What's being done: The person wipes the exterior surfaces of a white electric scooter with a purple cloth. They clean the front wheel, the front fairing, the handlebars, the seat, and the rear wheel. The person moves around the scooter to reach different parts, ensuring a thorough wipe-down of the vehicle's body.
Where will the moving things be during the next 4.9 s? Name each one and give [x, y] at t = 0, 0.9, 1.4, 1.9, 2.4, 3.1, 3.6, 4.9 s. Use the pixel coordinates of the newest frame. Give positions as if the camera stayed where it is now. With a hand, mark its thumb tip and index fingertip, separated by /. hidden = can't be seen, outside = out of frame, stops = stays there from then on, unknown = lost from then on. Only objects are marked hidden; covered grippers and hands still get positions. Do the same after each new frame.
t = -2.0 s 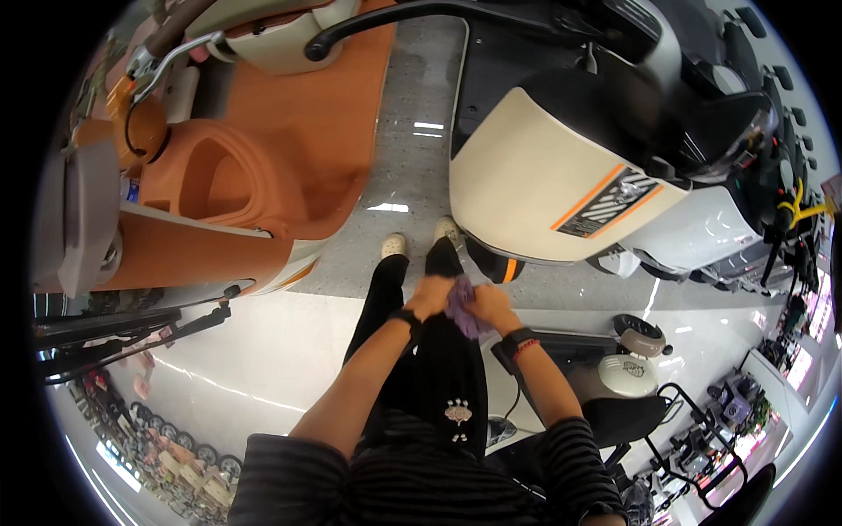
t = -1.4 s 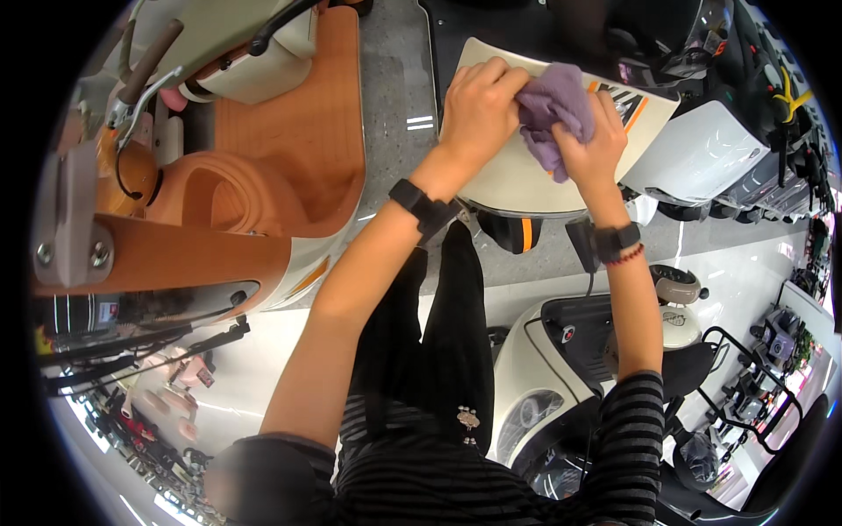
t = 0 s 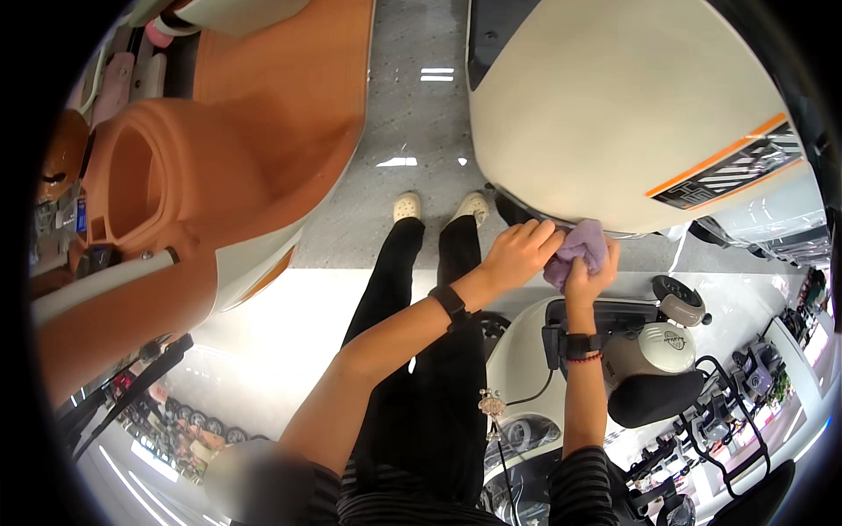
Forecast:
purple cloth: [579, 250] [472, 160] [489, 262] [573, 218] [474, 229] [522, 260] [701, 120] [612, 247]
left hand: [543, 242]/[558, 228] [471, 159]/[470, 151] [473, 261]/[468, 249] [530, 201]/[536, 188] [452, 219]/[452, 206] [507, 224]/[510, 189] outside outside
right hand: [576, 254]/[584, 235] [464, 176]/[469, 156] [502, 275]/[506, 252] [565, 231]/[586, 208] [483, 244]/[485, 218] [509, 267]/[534, 233] [652, 127]/[715, 113] [597, 251]/[612, 241]

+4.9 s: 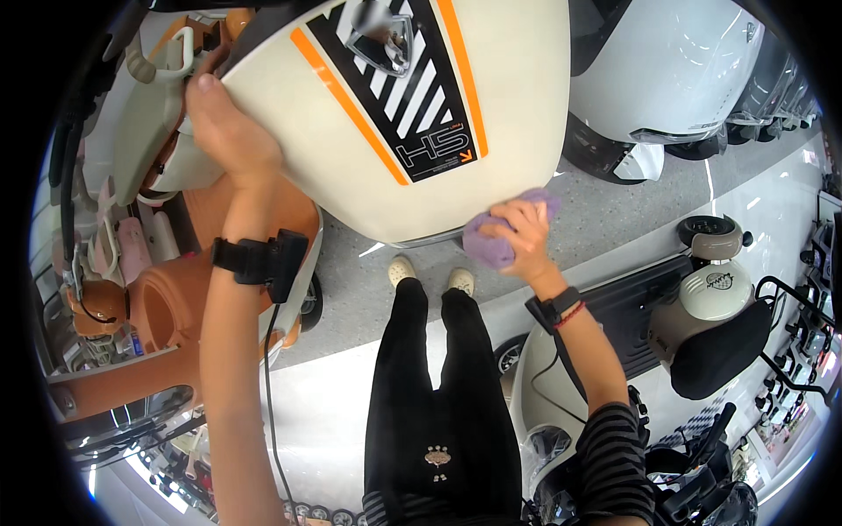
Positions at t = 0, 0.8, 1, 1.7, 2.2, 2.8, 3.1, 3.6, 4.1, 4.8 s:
purple cloth: [500, 234] [583, 152] [553, 210] [583, 155] [397, 239] [569, 193] [550, 176] [471, 198] [365, 190] [410, 219]
left hand: [202, 79]/[228, 49] [206, 61]/[206, 53] unknown
right hand: [490, 245]/[490, 229] [581, 151]/[584, 130] [555, 210]/[566, 182] [587, 154]/[591, 141] [401, 245]/[394, 232] [581, 195]/[583, 176] [552, 174]/[584, 163] [447, 199]/[487, 190] [360, 193]/[352, 191] [412, 229]/[402, 219]

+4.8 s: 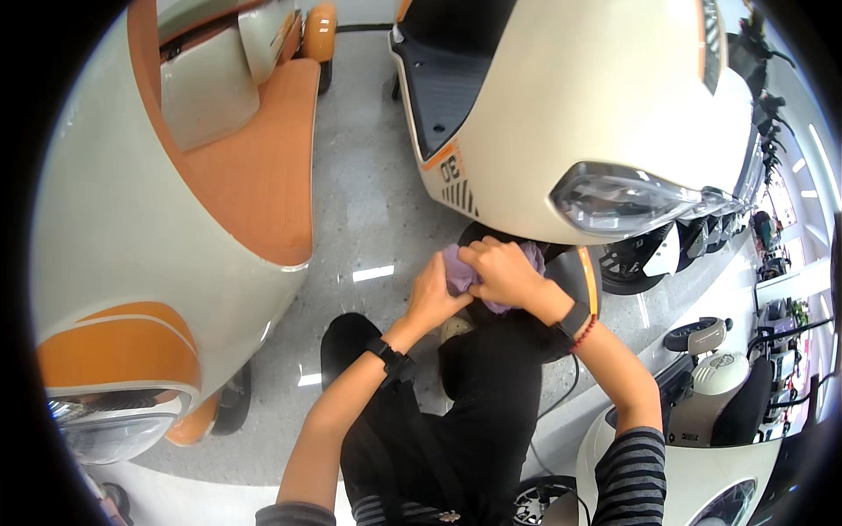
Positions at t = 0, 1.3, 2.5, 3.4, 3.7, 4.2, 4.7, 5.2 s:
purple cloth: [476, 271] [563, 246] [595, 271] [681, 226] [635, 248] [676, 245] [629, 262] [627, 262]
left hand: [474, 292]/[452, 252] [519, 250]/[524, 229] [553, 263]/[573, 257] [644, 222]/[669, 218] [612, 247]/[625, 243] [647, 239]/[668, 235] [616, 257]/[628, 254] [691, 211]/[694, 202]
right hand: [478, 286]/[472, 263] [561, 258]/[565, 239] [584, 271]/[601, 249] [655, 241]/[690, 212] [613, 254]/[647, 235] [660, 245]/[685, 233] [624, 261]/[638, 247] [677, 197]/[681, 188]

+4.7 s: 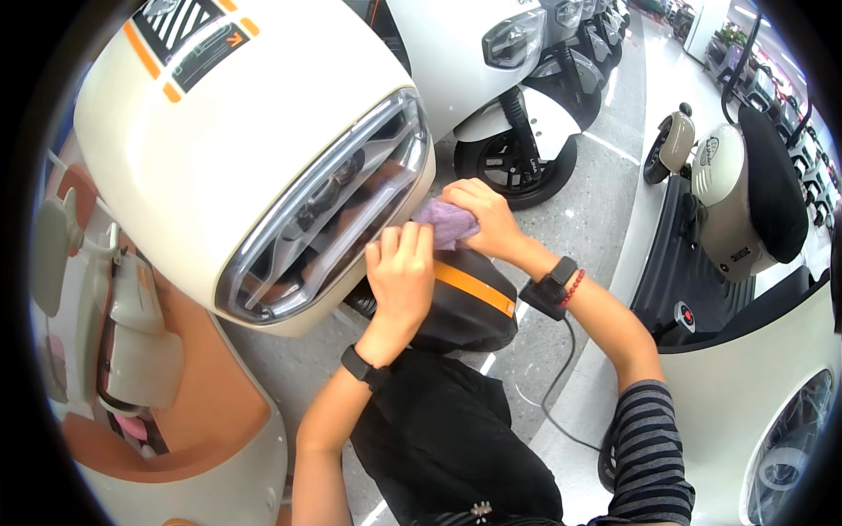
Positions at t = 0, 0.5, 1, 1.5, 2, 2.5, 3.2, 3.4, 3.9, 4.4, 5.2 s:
purple cloth: [447, 222] [438, 229] [428, 237] [447, 263] [374, 308] [360, 365] [419, 308] [433, 308] [427, 252] [351, 329] [409, 289]
left hand: [421, 239]/[427, 224] [457, 95]/[450, 84] [405, 255]/[404, 251] [437, 305]/[437, 284] [360, 340]/[351, 324] [361, 393]/[341, 386] [407, 343]/[399, 309] [428, 333]/[421, 310] [416, 262]/[402, 238] [344, 327]/[348, 310] [393, 326]/[378, 313]
right hand: [449, 220]/[445, 196] [445, 95]/[444, 79] [420, 249]/[415, 220] [451, 264]/[451, 247] [377, 306]/[367, 290] [375, 361]/[355, 354] [447, 286]/[434, 255] [441, 309]/[448, 246] [413, 241]/[441, 201] [343, 316]/[326, 309] [418, 291]/[429, 266]

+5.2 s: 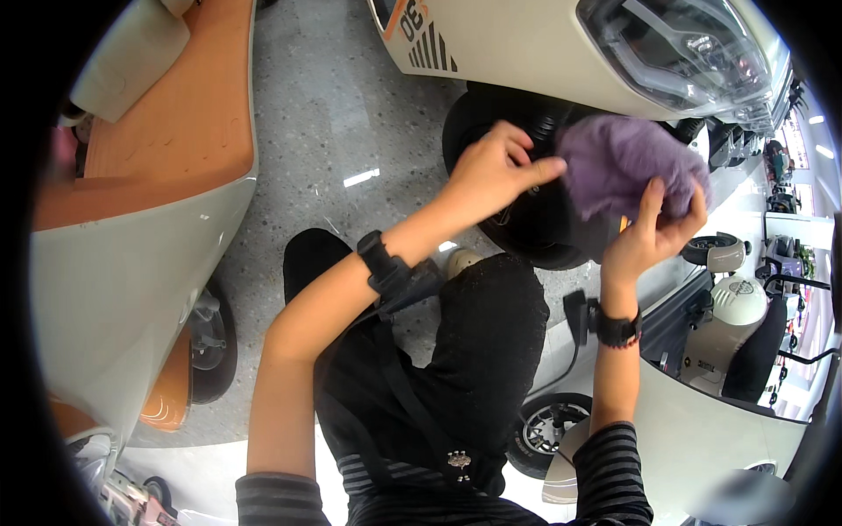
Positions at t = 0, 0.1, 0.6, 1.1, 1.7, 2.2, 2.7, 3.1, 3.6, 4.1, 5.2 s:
purple cloth: [628, 164] [617, 145] [584, 131] [573, 130] [565, 131] [514, 132] [491, 173] [573, 182] [530, 179] [517, 189] [500, 185]
left hand: [550, 173]/[518, 144] [531, 154]/[509, 121] [508, 106]/[522, 99] [494, 75]/[506, 76] [503, 80]/[509, 81] [478, 135]/[487, 133] [472, 209]/[467, 161] [522, 193]/[514, 150] [497, 186]/[511, 136] [508, 209]/[493, 180] [473, 144]/[472, 133]
right hand: [644, 177]/[671, 172] [617, 147]/[645, 139] [542, 127]/[548, 107] [530, 134]/[528, 126] [526, 163]/[527, 159] [476, 195]/[472, 190] [503, 193]/[498, 155] [586, 152]/[610, 137] [514, 133]/[528, 121] [515, 172]/[527, 153] [482, 121]/[485, 110]

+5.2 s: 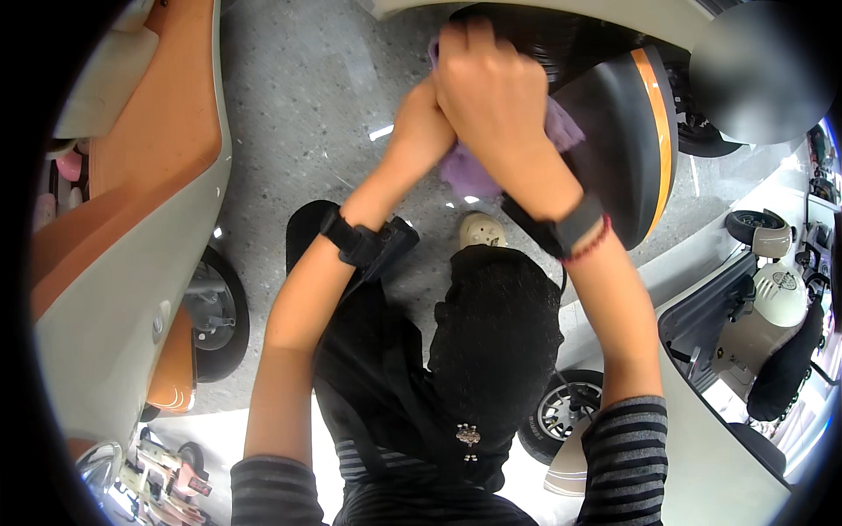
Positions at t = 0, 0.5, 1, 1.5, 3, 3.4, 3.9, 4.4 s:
purple cloth: [493, 145] [575, 167] [582, 121] [557, 119] [589, 175] [618, 206] [560, 273] [541, 261]
left hand: [458, 96]/[459, 81] [556, 176]/[551, 138] [517, 78]/[509, 37] [489, 33]/[509, 34] [575, 48]/[560, 9] [582, 43]/[561, 15] unknown
right hand: [457, 65]/[457, 52] [570, 173]/[611, 117] [600, 67]/[638, 52] [556, 97]/[580, 55] [613, 128]/[623, 85] [648, 186]/[666, 165] [577, 269]/[588, 258] [549, 266]/[564, 250]

